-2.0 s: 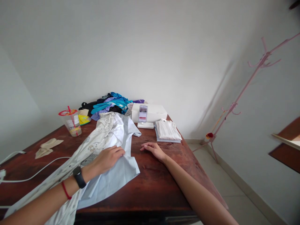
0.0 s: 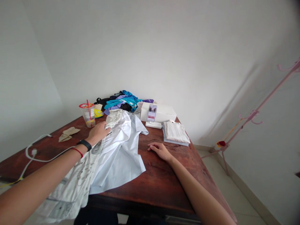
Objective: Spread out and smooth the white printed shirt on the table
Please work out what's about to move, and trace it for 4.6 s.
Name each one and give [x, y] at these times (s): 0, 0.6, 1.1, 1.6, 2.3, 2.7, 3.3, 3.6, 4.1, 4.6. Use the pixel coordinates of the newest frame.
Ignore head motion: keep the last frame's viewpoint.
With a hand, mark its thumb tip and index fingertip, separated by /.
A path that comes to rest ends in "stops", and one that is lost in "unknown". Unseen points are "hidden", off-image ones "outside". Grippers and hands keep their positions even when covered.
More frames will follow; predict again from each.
white printed shirt: [84, 166] [111, 159] [132, 155] [128, 157] [129, 157] [127, 159] [128, 159] [128, 160] stops
left hand: [109, 128]/[107, 127] [159, 180]/[161, 171] [145, 143]/[147, 146] [143, 146]/[145, 149] [143, 147]/[145, 149] [143, 147]/[145, 149] [144, 147]/[145, 149] [143, 147]/[145, 149] [143, 147]/[144, 149] [142, 145]/[144, 147]
right hand: [150, 146]/[147, 147] [150, 148]/[149, 146] [159, 136]/[148, 140] [154, 141]/[150, 139] [153, 143]/[150, 143] [153, 143]/[149, 143] [152, 143]/[149, 144] [152, 143]/[149, 144] [152, 143]/[149, 144] [155, 140]/[149, 142]

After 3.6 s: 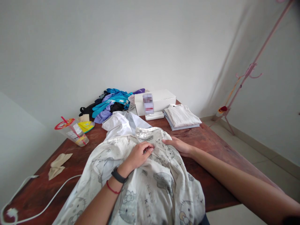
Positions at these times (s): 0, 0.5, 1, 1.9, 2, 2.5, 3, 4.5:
white printed shirt: [142, 184] [142, 185] [141, 183] [145, 179] [144, 179] [143, 184] stops
left hand: [153, 149]/[155, 150] [153, 149]/[155, 150] [151, 147]/[153, 149] [138, 140]/[139, 136] [138, 139]/[140, 135] [141, 141]/[143, 154] [148, 146]/[146, 154] [150, 148]/[145, 156]

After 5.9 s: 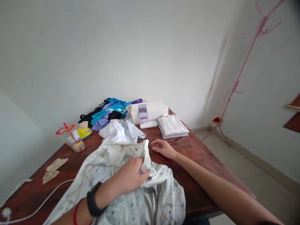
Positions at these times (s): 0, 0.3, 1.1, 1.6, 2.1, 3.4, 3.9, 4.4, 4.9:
white printed shirt: [136, 197] [154, 210] [132, 200] [152, 211] [130, 222] [148, 190] [141, 214] [143, 222] [147, 189]
left hand: [148, 170]/[146, 174] [160, 192]/[162, 190] [114, 144]/[116, 148] outside [64, 158]/[57, 155] [132, 158]/[132, 159] [110, 174]/[113, 172] [96, 150]/[93, 156] [126, 146]/[132, 138]
right hand: [151, 150]/[151, 145] [155, 160]/[149, 142] [149, 155]/[146, 152] [169, 134]/[167, 133] [224, 110]/[225, 113] [170, 139]/[171, 140] [192, 160]/[185, 153] [207, 138]/[202, 132] [167, 145]/[167, 144]

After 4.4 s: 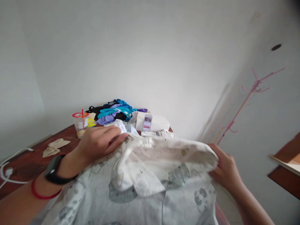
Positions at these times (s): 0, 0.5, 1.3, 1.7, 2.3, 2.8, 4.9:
white printed shirt: [143, 203] [137, 191] [139, 186] [140, 186] [140, 186] [139, 188] [139, 189]
left hand: [121, 136]/[114, 141] [128, 145]/[134, 140] [137, 144]/[138, 144] [138, 140]/[140, 141] [159, 149]/[156, 150] [157, 148]/[156, 150] [156, 146]/[156, 149]
right hand: [202, 155]/[199, 150] [164, 156]/[163, 156] [194, 173]/[186, 166] [193, 182]/[182, 167] [199, 181]/[190, 169] [209, 215]/[195, 176] [250, 197]/[238, 182]

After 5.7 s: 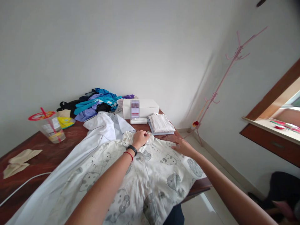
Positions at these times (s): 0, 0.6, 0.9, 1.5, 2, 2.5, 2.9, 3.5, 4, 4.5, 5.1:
left hand: [149, 134]/[147, 137] [148, 136]/[147, 134] [171, 181]/[173, 176] [158, 219]/[154, 224] outside outside/[146, 209] [147, 208]/[147, 204] [150, 220]/[146, 220] [145, 197]/[137, 196] [138, 204]/[136, 206] [153, 205]/[152, 201]
right hand: [172, 146]/[170, 143] [160, 154]/[159, 145] [160, 153]/[159, 145] stops

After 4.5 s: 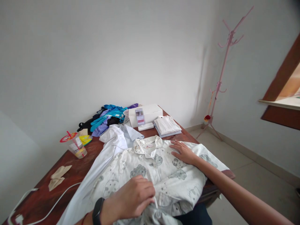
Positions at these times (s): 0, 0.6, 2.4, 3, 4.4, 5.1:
white printed shirt: [151, 180] [150, 178] [148, 181] [150, 183] [154, 191] [150, 191]
left hand: [152, 200]/[151, 202] [170, 203]/[168, 200] unknown
right hand: [172, 153]/[169, 147] [172, 153]/[170, 147] [176, 202]/[168, 192] [195, 200]/[198, 203] [212, 156]/[215, 164] [214, 159]/[218, 163]

